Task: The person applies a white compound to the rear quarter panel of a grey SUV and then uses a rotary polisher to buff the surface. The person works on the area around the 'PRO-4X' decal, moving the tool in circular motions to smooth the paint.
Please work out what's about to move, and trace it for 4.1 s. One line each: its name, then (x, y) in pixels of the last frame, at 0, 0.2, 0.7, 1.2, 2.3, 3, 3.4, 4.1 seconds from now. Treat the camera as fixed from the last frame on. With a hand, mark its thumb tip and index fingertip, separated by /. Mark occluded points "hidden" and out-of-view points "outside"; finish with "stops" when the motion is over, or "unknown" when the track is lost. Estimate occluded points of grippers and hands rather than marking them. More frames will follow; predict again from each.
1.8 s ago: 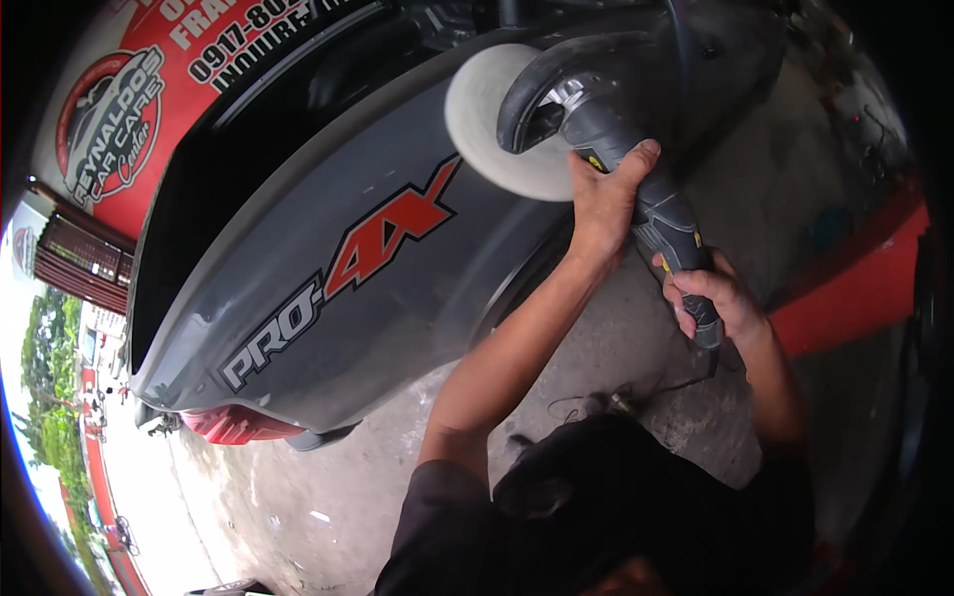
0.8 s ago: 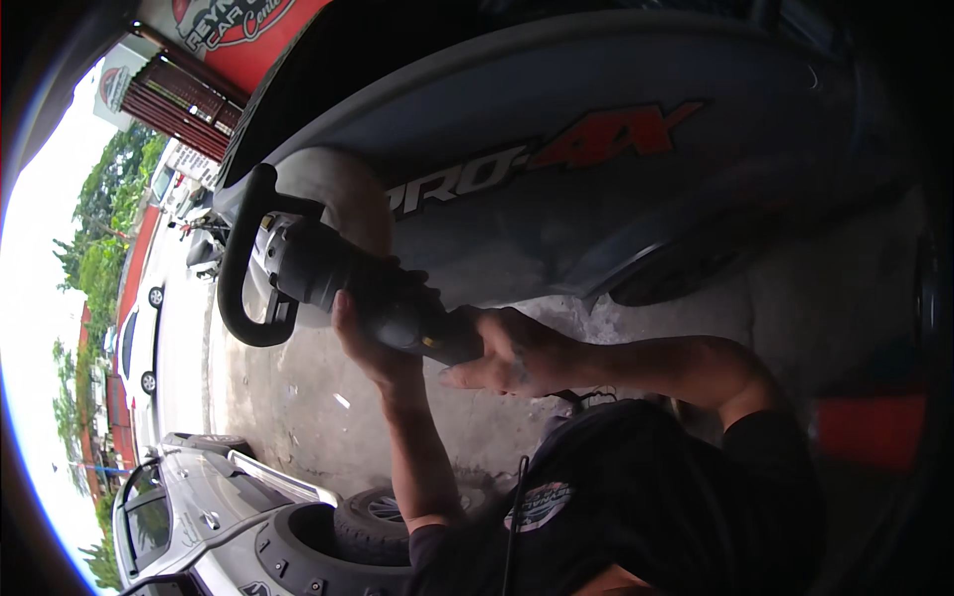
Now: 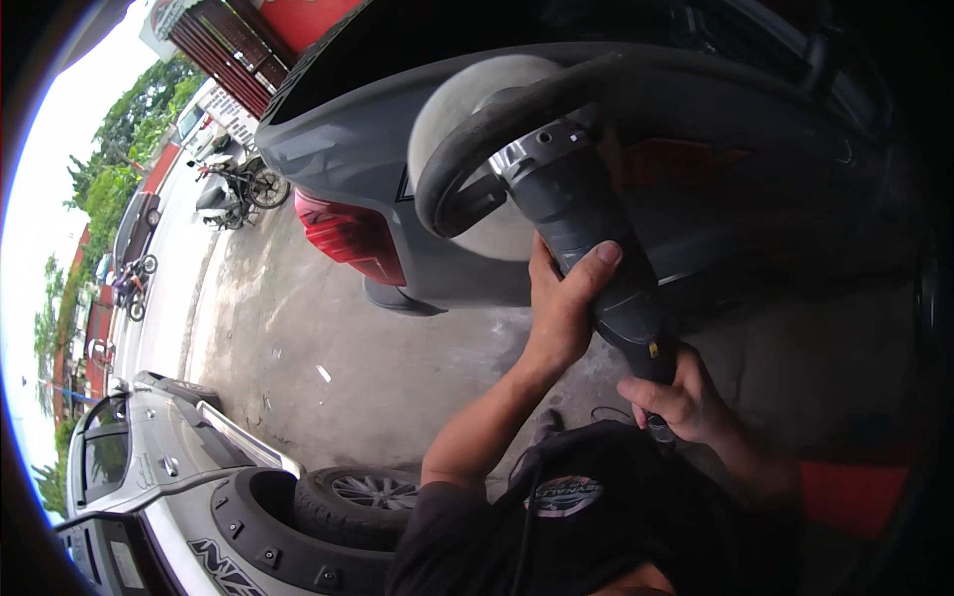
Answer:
rotary polisher with white pad: (563, 197) (413, 210) (313, 216) (507, 189) (655, 181) (865, 229) (766, 216) (365, 259)
left hand: (608, 249)/(581, 215) (438, 242)/(466, 220) (310, 221)/(360, 202) (543, 210)/(535, 191) (679, 212)/(661, 198) (877, 264)/(856, 240) (801, 263)/(768, 225) (392, 283)/(421, 255)
right hand: (623, 387)/(623, 369) (508, 366)/(521, 352) (399, 317)/(426, 310) (612, 365)/(612, 346) (730, 355)/(718, 345) (850, 329)/(835, 316) (764, 360)/(761, 353) (476, 347)/(469, 314)

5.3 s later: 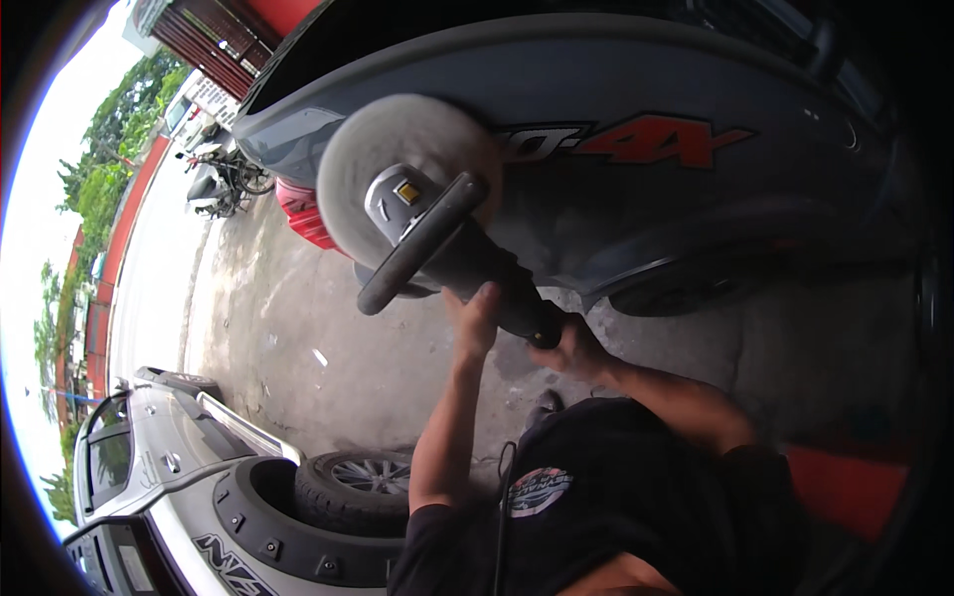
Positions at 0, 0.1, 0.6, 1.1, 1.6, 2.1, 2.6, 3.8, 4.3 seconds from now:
rotary polisher with white pad: (447, 250) (379, 252) (458, 248) (461, 254) (309, 254) (324, 250) (346, 243) (714, 173) (867, 207)
left hand: (493, 289)/(494, 253) (410, 282)/(422, 249) (504, 282)/(505, 247) (498, 296)/(499, 263) (321, 277)/(358, 247) (345, 273)/(370, 240) (361, 271)/(394, 238) (740, 205)/(724, 198) (887, 242)/(868, 223)
right hand: (531, 351)/(532, 328) (483, 342)/(483, 317) (552, 349)/(548, 318) (535, 352)/(533, 333) (415, 322)/(411, 296) (425, 323)/(424, 297) (443, 342)/(444, 307) (767, 352)/(746, 335) (865, 316)/(850, 306)

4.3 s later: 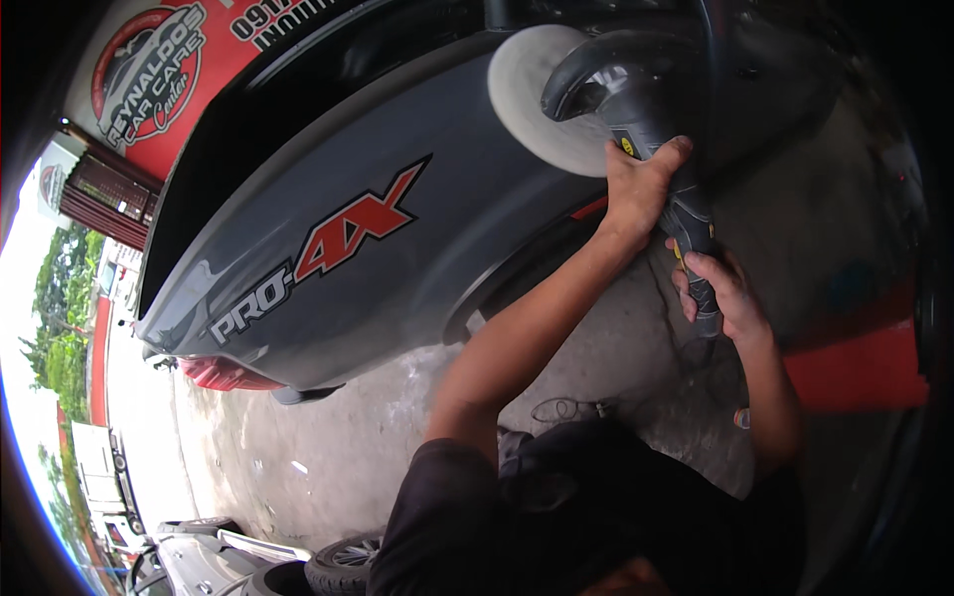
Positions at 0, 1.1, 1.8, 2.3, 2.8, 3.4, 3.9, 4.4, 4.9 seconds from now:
rotary polisher with white pad: (634, 122) (175, 394) (260, 323) (611, 135) (709, 116) (359, 267) (231, 388) (448, 287) (396, 310)
left hand: (683, 144)/(654, 137) (179, 402)/(194, 379) (288, 334)/(297, 313) (662, 158)/(622, 146) (735, 146)/(698, 141) (392, 297)/(386, 271) (243, 401)/(267, 370) (485, 320)/(476, 297) (417, 346)/(407, 321)
right hand: (691, 254)/(672, 249) (244, 438)/(250, 409) (369, 406)/(382, 378) (680, 266)/(671, 266) (723, 217)/(704, 215) (456, 380)/(464, 364) (317, 425)/(312, 397) (500, 370)/(496, 342) (448, 392)/(446, 375)

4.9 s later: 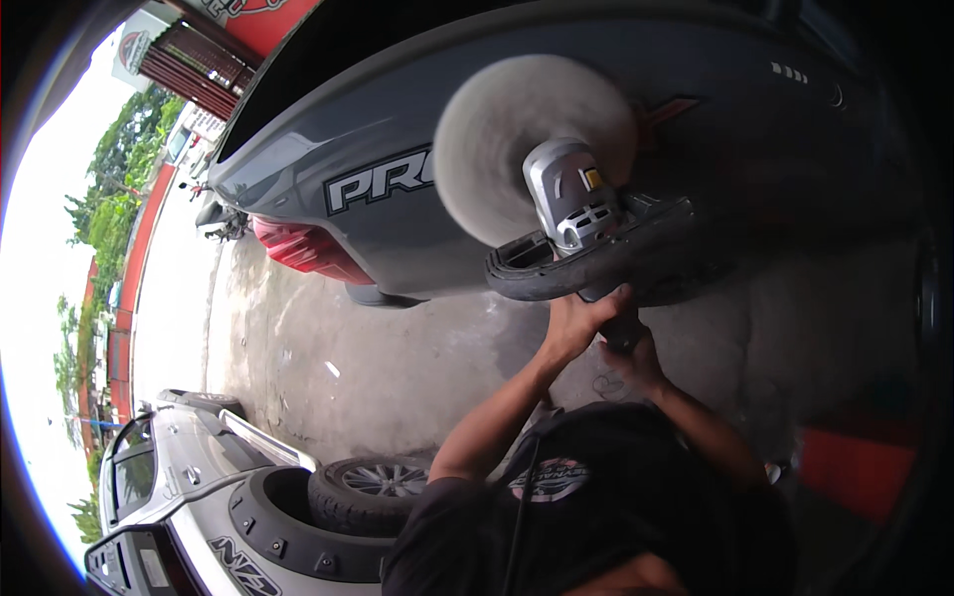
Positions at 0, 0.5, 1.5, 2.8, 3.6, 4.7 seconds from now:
rotary polisher with white pad: (587, 238) (307, 284) (317, 280) (370, 279) (545, 237) (359, 288)
left hand: (627, 289)/(605, 256) (322, 302)/(335, 272) (327, 305)/(345, 272) (374, 310)/(379, 277) (581, 296)/(561, 255) (388, 311)/(386, 288)
right hand: (601, 348)/(602, 328) (397, 337)/(396, 317) (389, 350)/(396, 323) (429, 347)/(433, 327) (553, 359)/(561, 341) (435, 350)/(434, 331)

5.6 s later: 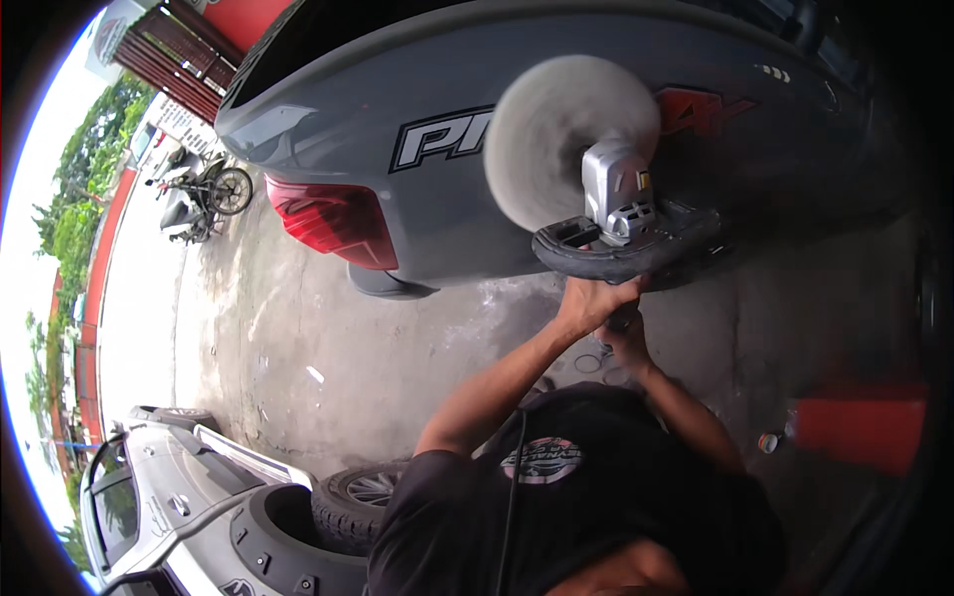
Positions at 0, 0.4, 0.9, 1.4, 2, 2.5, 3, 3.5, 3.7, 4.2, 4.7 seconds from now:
rotary polisher with white pad: (619, 226) (340, 272) (561, 235) (691, 216) (453, 334) (436, 355) (436, 351) (436, 353) (432, 355) (445, 349) (450, 353)
left hand: (642, 289)/(631, 257) (383, 290)/(390, 263) (626, 284)/(609, 264) (729, 271)/(707, 245) (507, 356)/(494, 335) (486, 373)/(464, 344) (486, 369)/(466, 341) (483, 367)/(459, 342) (482, 370)/(459, 344) (496, 369)/(468, 336) (498, 372)/(478, 346)
right hand: (598, 324)/(602, 321) (444, 337)/(437, 307) (586, 339)/(582, 320) (655, 322)/(656, 317) (730, 138)/(734, 129) (721, 108)/(724, 103) (721, 110)/(725, 105) (680, 170)/(685, 172) (703, 171)/(701, 170) (729, 130)/(733, 113) (715, 107)/(722, 109)

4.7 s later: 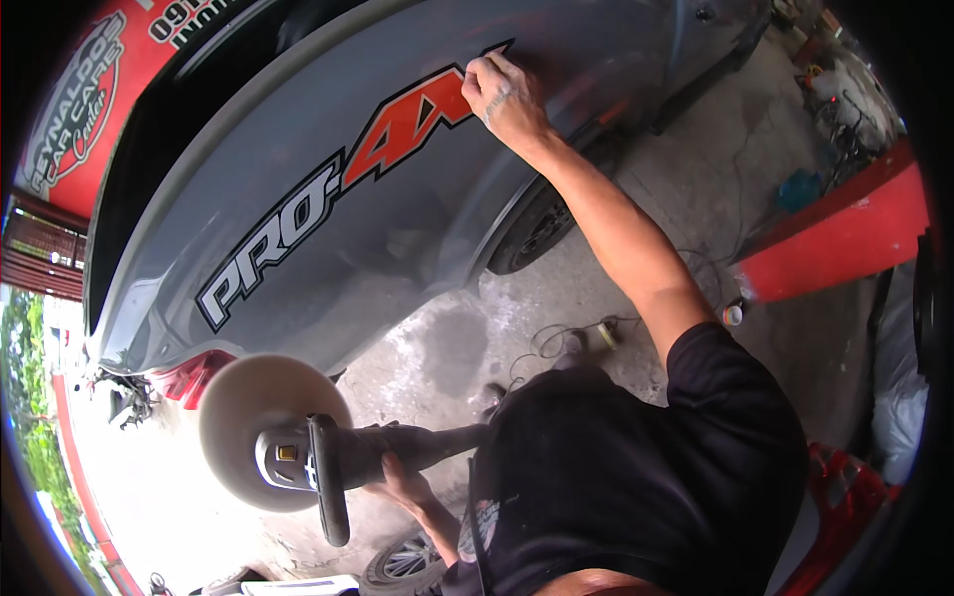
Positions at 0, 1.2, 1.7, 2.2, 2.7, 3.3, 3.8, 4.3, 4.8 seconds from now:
rotary polisher with white pad: (343, 456) (344, 455) (344, 452) (342, 454) (341, 454) (324, 420) (323, 387) (337, 337) (515, 192)
left hand: (383, 456)/(369, 432) (391, 453)/(368, 430) (389, 451)/(369, 429) (388, 451)/(365, 428) (384, 451)/(360, 430) (372, 424)/(335, 396) (380, 404)/(348, 365) (391, 355)/(365, 320) (562, 228)/(540, 211)
right hand: (467, 77)/(475, 74) (474, 75)/(479, 73) (509, 84)/(516, 86) (473, 81)/(473, 72) (472, 103)/(470, 100) (449, 438)/(425, 411) (444, 417)/(430, 397) (445, 397)/(438, 368) (519, 319)/(520, 308)

